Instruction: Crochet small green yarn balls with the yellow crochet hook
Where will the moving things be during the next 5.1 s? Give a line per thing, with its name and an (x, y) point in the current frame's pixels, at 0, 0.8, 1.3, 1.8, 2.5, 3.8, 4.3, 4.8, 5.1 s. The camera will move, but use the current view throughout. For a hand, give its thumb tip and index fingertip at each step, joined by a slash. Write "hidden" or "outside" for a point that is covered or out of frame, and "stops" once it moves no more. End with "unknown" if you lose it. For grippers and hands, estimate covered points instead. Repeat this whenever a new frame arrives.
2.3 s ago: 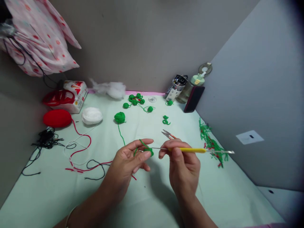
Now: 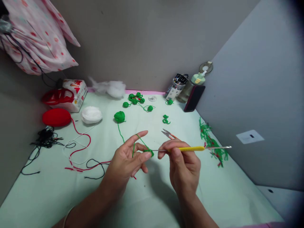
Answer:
yellow crochet hook: (189, 149) (190, 156) (179, 148) (187, 150) (181, 146) (183, 152) (182, 152) (189, 151) (184, 150)
left hand: (154, 154)/(147, 132) (153, 152)/(147, 151) (154, 151)/(147, 132) (151, 147)/(150, 135) (152, 149)/(151, 136) (156, 152)/(155, 138) (155, 149)/(153, 136) (153, 149)/(150, 136) (155, 150)/(149, 131)
right hand: (174, 147)/(166, 149) (170, 150)/(162, 151) (163, 151)/(158, 151) (168, 148)/(162, 148) (169, 144)/(162, 145) (164, 148)/(158, 147) (163, 149)/(157, 149) (171, 146)/(164, 147) (168, 146)/(161, 146)

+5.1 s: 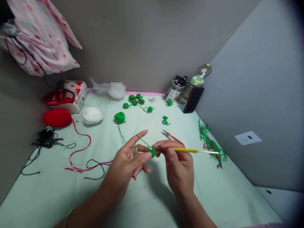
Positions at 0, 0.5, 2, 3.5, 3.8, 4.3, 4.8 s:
yellow crochet hook: (183, 150) (190, 155) (181, 149) (180, 162) (186, 148) (180, 144) (182, 169)
small green crochet piece: (152, 153) (149, 153) (148, 152) (148, 152) (146, 149) (150, 153) (151, 154)
left hand: (155, 150)/(148, 131) (153, 149)/(148, 132) (151, 148)/(150, 136) (153, 149)/(150, 135) (149, 146)/(149, 135) (151, 148)/(149, 136) (152, 147)/(152, 136)
right hand: (167, 146)/(160, 146) (170, 152)/(163, 154) (164, 147)/(159, 148) (156, 154)/(149, 152) (166, 147)/(159, 147) (170, 143)/(161, 147) (163, 155)/(154, 151)

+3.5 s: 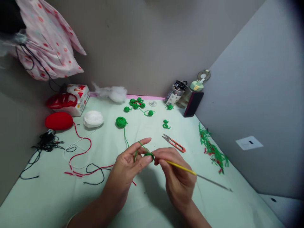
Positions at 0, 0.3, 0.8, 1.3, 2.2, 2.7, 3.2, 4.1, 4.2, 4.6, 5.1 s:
yellow crochet hook: (181, 167) (188, 153) (182, 149) (184, 175) (180, 149) (178, 177) (181, 160) (181, 147) (183, 151) (163, 186) (167, 185)
right hand: (158, 158)/(151, 157) (167, 152)/(161, 152) (172, 148)/(163, 151) (164, 160)/(156, 156) (165, 148)/(160, 149) (159, 163)/(148, 159) (161, 155)/(154, 155) (170, 147)/(161, 151) (168, 151)/(160, 152) (157, 162)/(151, 157) (157, 161)/(150, 156)

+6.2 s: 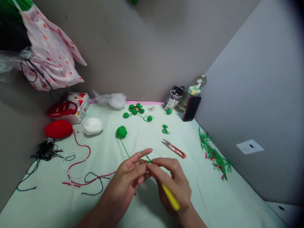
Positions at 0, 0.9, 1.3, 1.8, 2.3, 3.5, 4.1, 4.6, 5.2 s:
yellow crochet hook: (171, 197) (182, 157) (163, 202) (169, 192) (180, 159) (179, 169) (179, 161) (179, 155) (188, 172)
right hand: (159, 170)/(152, 165) (170, 157)/(161, 161) (156, 171)/(149, 167) (155, 170)/(147, 164) (164, 158)/(158, 158) (157, 164)/(150, 163) (162, 159)/(157, 159) (170, 154)/(162, 160) (167, 167)/(158, 167)

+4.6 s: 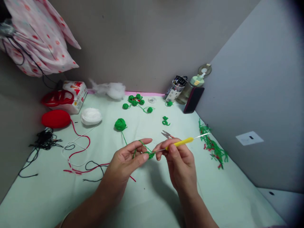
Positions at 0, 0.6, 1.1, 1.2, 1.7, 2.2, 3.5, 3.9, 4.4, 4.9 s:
yellow crochet hook: (180, 144) (189, 160) (169, 198) (161, 196) (182, 156) (174, 144) (178, 152) (178, 154) (180, 145) (186, 160)
small green crochet piece: (150, 155) (148, 153) (148, 153) (150, 154) (148, 153) (149, 156) (150, 156) (151, 156) (150, 156) (144, 154)
green yarn ball: (120, 125) (120, 125) (120, 125) (120, 126) (115, 130) stops
right hand: (170, 143)/(162, 148) (167, 156)/(158, 155) (153, 165)/(143, 158) (151, 164)/(142, 158) (161, 152)/(154, 153) (167, 144)/(161, 147) (160, 150)/(154, 149) (159, 149)/(154, 149) (168, 144)/(161, 148) (164, 156)/(155, 157)

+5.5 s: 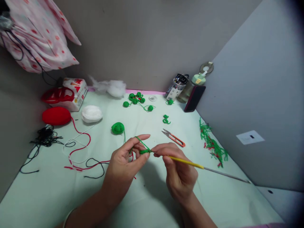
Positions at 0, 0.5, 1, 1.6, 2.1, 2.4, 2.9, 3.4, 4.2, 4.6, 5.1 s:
yellow crochet hook: (187, 162) (164, 186) (182, 160) (183, 147) (188, 159) (184, 172) (173, 177) (183, 143) (180, 153) (190, 147) (186, 150)
small green crochet piece: (145, 151) (150, 152) (147, 150) (149, 151) (145, 151) (150, 152) (149, 152) (152, 152) (150, 152) (148, 150) (146, 151)
right hand: (164, 155)/(156, 155) (151, 161)/(145, 155) (158, 153)/(152, 150) (166, 145)/(160, 146) (164, 155)/(156, 153) (164, 155)/(155, 152) (158, 155)/(152, 149) (170, 144)/(162, 147) (162, 148)/(155, 149) (170, 146)/(163, 146) (168, 148)/(160, 149)

